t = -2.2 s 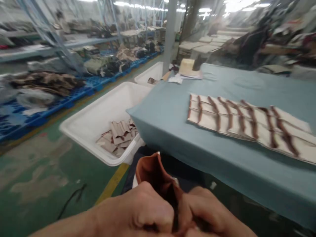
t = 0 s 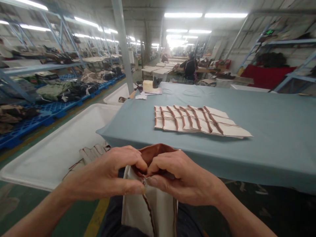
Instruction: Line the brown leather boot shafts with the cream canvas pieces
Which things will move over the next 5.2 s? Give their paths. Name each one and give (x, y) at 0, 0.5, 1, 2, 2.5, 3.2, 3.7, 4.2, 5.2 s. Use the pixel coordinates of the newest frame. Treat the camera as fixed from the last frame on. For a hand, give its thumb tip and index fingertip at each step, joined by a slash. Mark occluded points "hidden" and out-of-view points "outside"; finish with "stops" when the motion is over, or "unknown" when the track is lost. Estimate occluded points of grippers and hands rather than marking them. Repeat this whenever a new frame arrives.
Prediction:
brown leather boot shaft with cream canvas lining: (150, 196) (148, 197) (151, 190) (150, 191) (148, 193) (149, 191) (147, 188) (150, 191) (148, 186)
left hand: (147, 188)/(143, 181) (142, 172)/(141, 180) (142, 164)/(146, 174) (142, 166)/(147, 171) (138, 173)/(146, 174) (142, 168)/(142, 178) (144, 170)/(143, 179) (148, 163)/(147, 177) (131, 160)/(134, 167)
right hand: (148, 180)/(154, 188) (151, 172)/(157, 178) (154, 167)/(158, 171) (152, 169)/(155, 170) (150, 172)/(154, 174) (154, 166)/(153, 172) (153, 168)/(157, 174) (156, 169)/(163, 174) (153, 170)/(153, 171)

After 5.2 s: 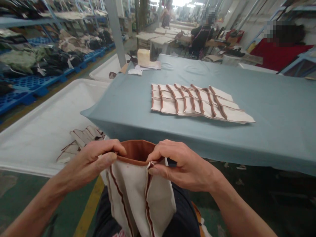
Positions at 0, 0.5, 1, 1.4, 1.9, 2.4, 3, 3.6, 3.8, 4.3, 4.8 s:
brown leather boot shaft with cream canvas lining: (140, 188) (144, 192) (142, 190) (140, 191) (139, 190) (139, 191) (140, 180) (145, 189) (142, 188) (140, 189) (142, 192)
left hand: (118, 154)/(123, 161) (133, 162)/(134, 170) (130, 167)/(128, 179) (129, 167)/(137, 170) (133, 167)/(122, 179) (138, 181)/(120, 208) (111, 156)/(112, 164) (144, 168)/(136, 173) (140, 165)/(137, 173) (134, 161)/(128, 176) (138, 155)/(128, 167)
right hand: (147, 168)/(147, 169) (142, 167)/(133, 154) (144, 170)/(150, 174) (145, 170)/(152, 171) (144, 175)/(145, 179) (129, 189)/(148, 187) (150, 166)/(159, 166) (140, 171)/(150, 172) (137, 168)/(150, 168) (135, 171)/(154, 170) (131, 165)/(145, 167)

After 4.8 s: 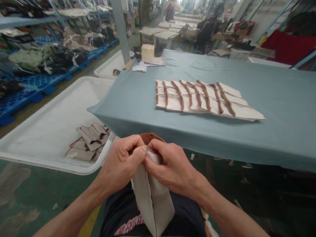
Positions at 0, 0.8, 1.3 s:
brown leather boot shaft with cream canvas lining: (152, 184) (165, 200) (139, 195)
left hand: (147, 150)/(137, 161) (164, 180)/(151, 189) (126, 175)/(111, 179)
right hand: (140, 159)/(154, 161) (157, 183)/(168, 178) (116, 170)/(144, 161)

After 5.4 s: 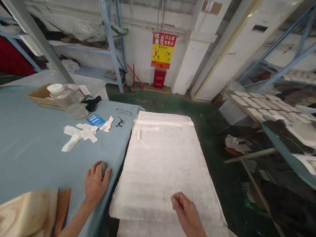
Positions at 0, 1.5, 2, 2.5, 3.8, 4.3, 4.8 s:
white tape strip: (149, 129) (150, 127) (150, 128) (148, 124) (135, 123) (77, 221) hidden
white tape strip: (140, 141) (140, 141) (140, 141) (140, 141) (152, 130) (135, 137) hidden
right hand: (174, 199)/(172, 208) (162, 131)/(162, 129) (161, 129)/(161, 130) (156, 129)/(156, 132) (151, 131)/(152, 134) (135, 135)/(139, 142) unknown

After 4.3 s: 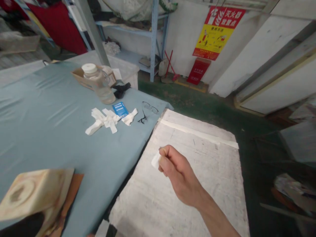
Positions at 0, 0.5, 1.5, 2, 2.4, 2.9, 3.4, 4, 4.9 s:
white tape strip: (157, 161) outside outside outside outside outside outside outside outside

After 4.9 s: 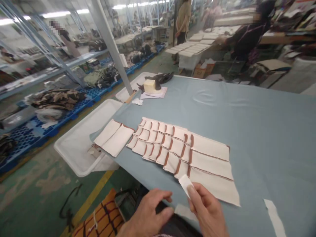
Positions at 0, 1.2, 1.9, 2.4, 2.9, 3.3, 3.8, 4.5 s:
brown leather boot shaft with cream canvas lining: (114, 138) (110, 138) (105, 148) (113, 131) (113, 129) (117, 127) (105, 117) (99, 124)
white tape strip: (187, 191) (130, 151) (114, 136) (100, 136) (115, 129) (121, 122) (97, 111) (94, 114)
left hand: (168, 208)/(171, 198) (123, 133)/(121, 132) (86, 133)/(98, 133) unknown
right hand: (188, 184)/(186, 195) (131, 145)/(130, 158) (113, 133)/(114, 143) (103, 136)/(101, 137) (116, 127)/(116, 131) (122, 120)/(122, 125) (97, 109)/(95, 117) (92, 113)/(94, 121)

